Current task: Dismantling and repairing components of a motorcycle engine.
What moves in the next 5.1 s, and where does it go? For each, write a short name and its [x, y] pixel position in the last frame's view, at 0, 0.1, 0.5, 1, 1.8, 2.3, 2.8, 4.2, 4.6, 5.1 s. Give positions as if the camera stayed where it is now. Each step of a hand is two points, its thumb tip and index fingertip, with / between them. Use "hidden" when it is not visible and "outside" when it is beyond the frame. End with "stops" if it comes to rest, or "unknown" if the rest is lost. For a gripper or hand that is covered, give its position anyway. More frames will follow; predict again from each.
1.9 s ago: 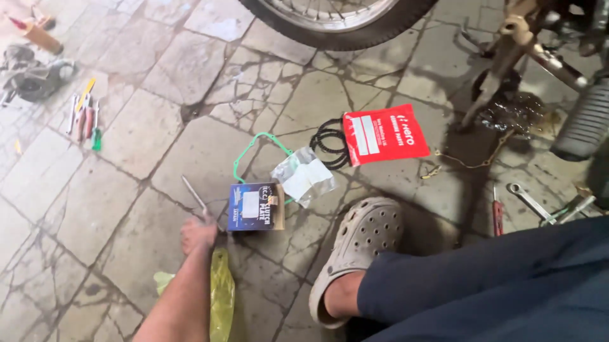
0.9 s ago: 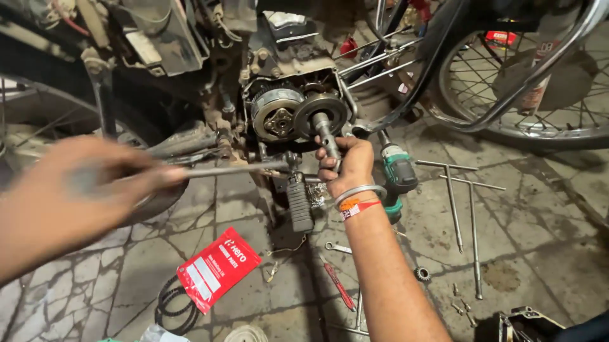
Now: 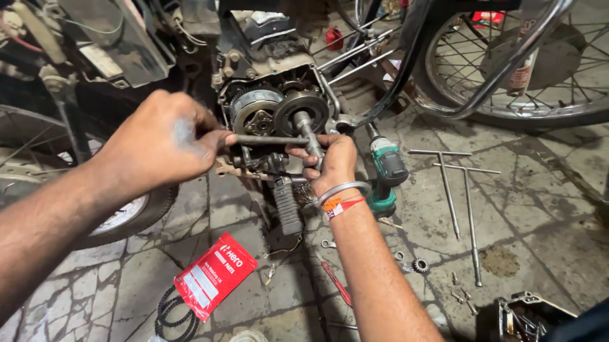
steel rod (tommy bar): [257, 140] [261, 140] [270, 117] [269, 108] [308, 86] [333, 102] hidden [363, 101] [330, 93] [231, 118]
tubular steel socket wrench: [310, 140] [311, 139] [310, 138] [309, 130] [308, 127] [309, 120] [309, 113] [290, 134] [294, 136] [307, 159]
left hand: [225, 140]/[218, 138] [226, 140]/[219, 140] [248, 89]/[236, 95] [262, 35]/[248, 54] outside/[320, 22] [431, 30]/[422, 27] [447, 84]/[450, 66] [299, 127]/[303, 149] [301, 134]/[316, 144] [294, 129]/[300, 141]
right hand: [323, 138]/[307, 135] [323, 138]/[309, 135] [321, 136]/[304, 133] [307, 126]/[302, 136] [291, 141]/[296, 142] [298, 138]/[308, 144] [318, 130]/[305, 125] [306, 113]/[291, 138] [342, 35]/[340, 42] [204, 102]/[201, 66]

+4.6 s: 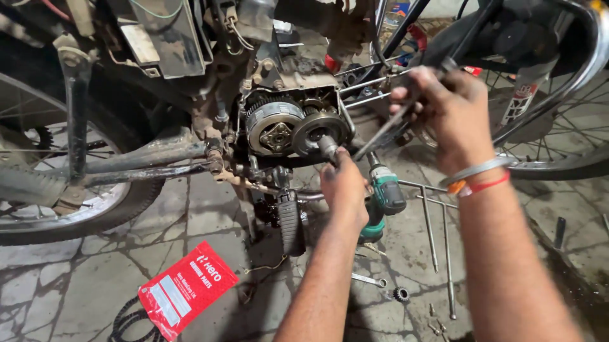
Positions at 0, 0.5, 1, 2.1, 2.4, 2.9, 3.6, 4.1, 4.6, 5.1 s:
steel rod (tommy bar): [395, 119] [309, 126] [301, 149] [289, 117] [305, 154] [311, 148] [324, 151] [334, 134] [335, 144] [334, 156]
tubular steel socket wrench: [331, 151] [343, 176] [345, 180] [343, 178] [345, 184] [342, 183] [348, 194] [333, 155] [328, 169] [328, 172]
left hand: [340, 150]/[350, 162] [333, 144]/[341, 157] [329, 145]/[338, 161] [330, 143]/[339, 159] [331, 144]/[338, 160] [330, 147]/[337, 160] [339, 155]/[344, 167] [337, 154]/[346, 169] [310, 157]/[328, 166] [304, 152]/[327, 163]
right hand: [425, 68]/[417, 74] [288, 105]/[291, 68] [256, 137]/[250, 106] [293, 102]/[288, 76] [229, 136]/[231, 114] [309, 114]/[314, 102] [353, 129]/[342, 105] [369, 129]/[348, 110] [359, 120]/[356, 99] [329, 72]/[337, 105]

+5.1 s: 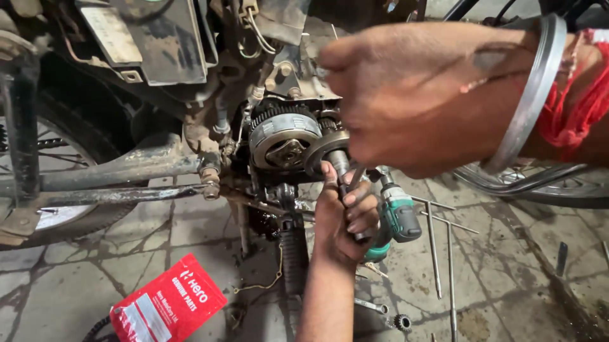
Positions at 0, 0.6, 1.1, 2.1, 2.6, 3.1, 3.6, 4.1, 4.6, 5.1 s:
steel rod (tommy bar): [358, 176] [373, 172] [372, 178] [375, 171] [373, 174] [368, 176] [375, 185] [376, 186] [379, 184] [386, 287]
tubular steel socket wrench: [346, 192] [349, 186] [353, 191] [341, 179] [336, 174] [330, 173] [327, 168] [323, 168] [325, 200] [356, 304]
left hand: [319, 164]/[347, 182] [325, 164]/[353, 187] [327, 169]/[356, 195] [319, 182]/[335, 191] [323, 187]/[341, 195] [319, 184]/[339, 196] [319, 188]/[344, 205] [315, 183]/[340, 206] [312, 198]/[332, 215] [326, 214]/[358, 226]
right hand: [361, 73]/[367, 114] [448, 135]/[448, 146] [429, 163]/[417, 134] [427, 168]/[423, 124] [396, 161]/[411, 141] [411, 170]/[436, 140] [403, 180]/[424, 142] [403, 188]/[412, 152] [412, 187]/[427, 160] [371, 264]/[390, 221]

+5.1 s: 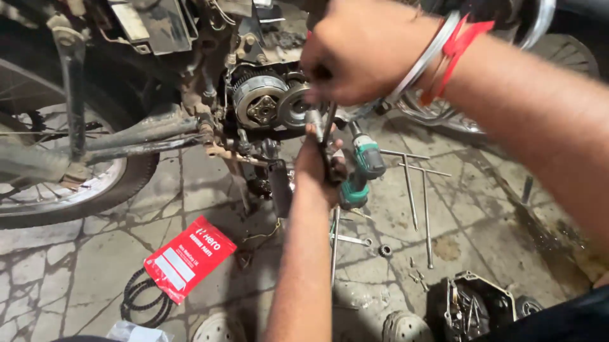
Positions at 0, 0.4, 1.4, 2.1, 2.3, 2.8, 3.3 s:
steel rod (tommy bar): [330, 116] [327, 187] [322, 278] [337, 270] stops
tubular steel socket wrench: [322, 144] [311, 201] [297, 275] [301, 271] [308, 265] [299, 295] [299, 295]
dark grey rag: hidden hidden hidden outside [330, 341] [348, 242] [354, 263]
left hand: [309, 125]/[333, 131] [327, 128]/[368, 132] [301, 275]/[294, 281] [300, 264]/[295, 263] [313, 259]/[307, 256] [333, 241]/[360, 243] [326, 246]/[354, 254]
right hand: [319, 102]/[329, 81] [352, 140]/[343, 119] [335, 269]/[350, 271] outside outside/[335, 339] [351, 250]/[354, 236] [364, 225]/[355, 228]

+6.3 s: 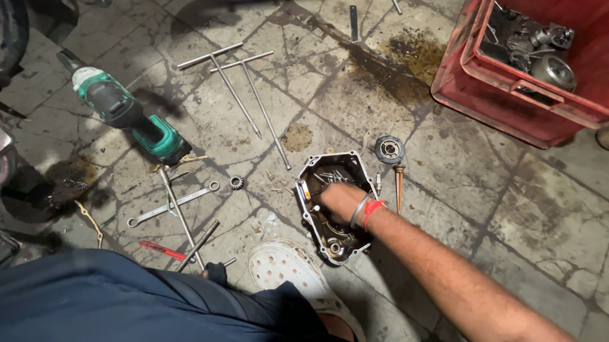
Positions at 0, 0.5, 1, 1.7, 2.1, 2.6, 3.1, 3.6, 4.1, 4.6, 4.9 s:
small metal lock washer: hidden hidden [323, 147] hidden hidden hidden hidden hidden hidden outside outside
right hand: [332, 212]/[324, 206] [329, 212]/[313, 204] [330, 148]/[330, 136] unknown

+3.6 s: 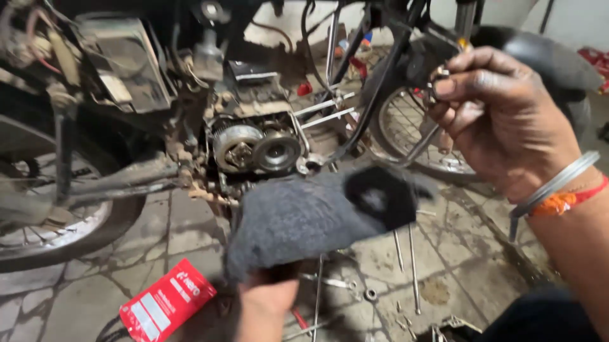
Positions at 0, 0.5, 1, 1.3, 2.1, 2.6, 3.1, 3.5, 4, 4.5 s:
dark grey rag: [319, 217] [275, 236] [312, 226] [306, 222] [297, 225] [276, 229] [268, 216] [280, 225] [302, 228] [293, 231]
small metal lock washer: [435, 85] [381, 143] [323, 195] [295, 220] hidden hidden hidden hidden hidden hidden
left hand: [247, 235]/[263, 208] [252, 239]/[284, 201] [287, 233]/[314, 204] [268, 223]/[287, 191] [305, 247]/[319, 224] [277, 230]/[310, 219] [275, 217]/[297, 201] [284, 206]/[298, 200] [298, 213]/[325, 194] [288, 214]/[308, 198]
right hand: [453, 83]/[458, 66] [401, 131]/[404, 113] [330, 240]/[307, 222] [355, 180]/[343, 174] [310, 200]/[312, 220] [298, 218]/[299, 228] [308, 245]/[289, 199] [301, 259]/[292, 239] [302, 267]/[302, 238] [307, 267]/[302, 243]

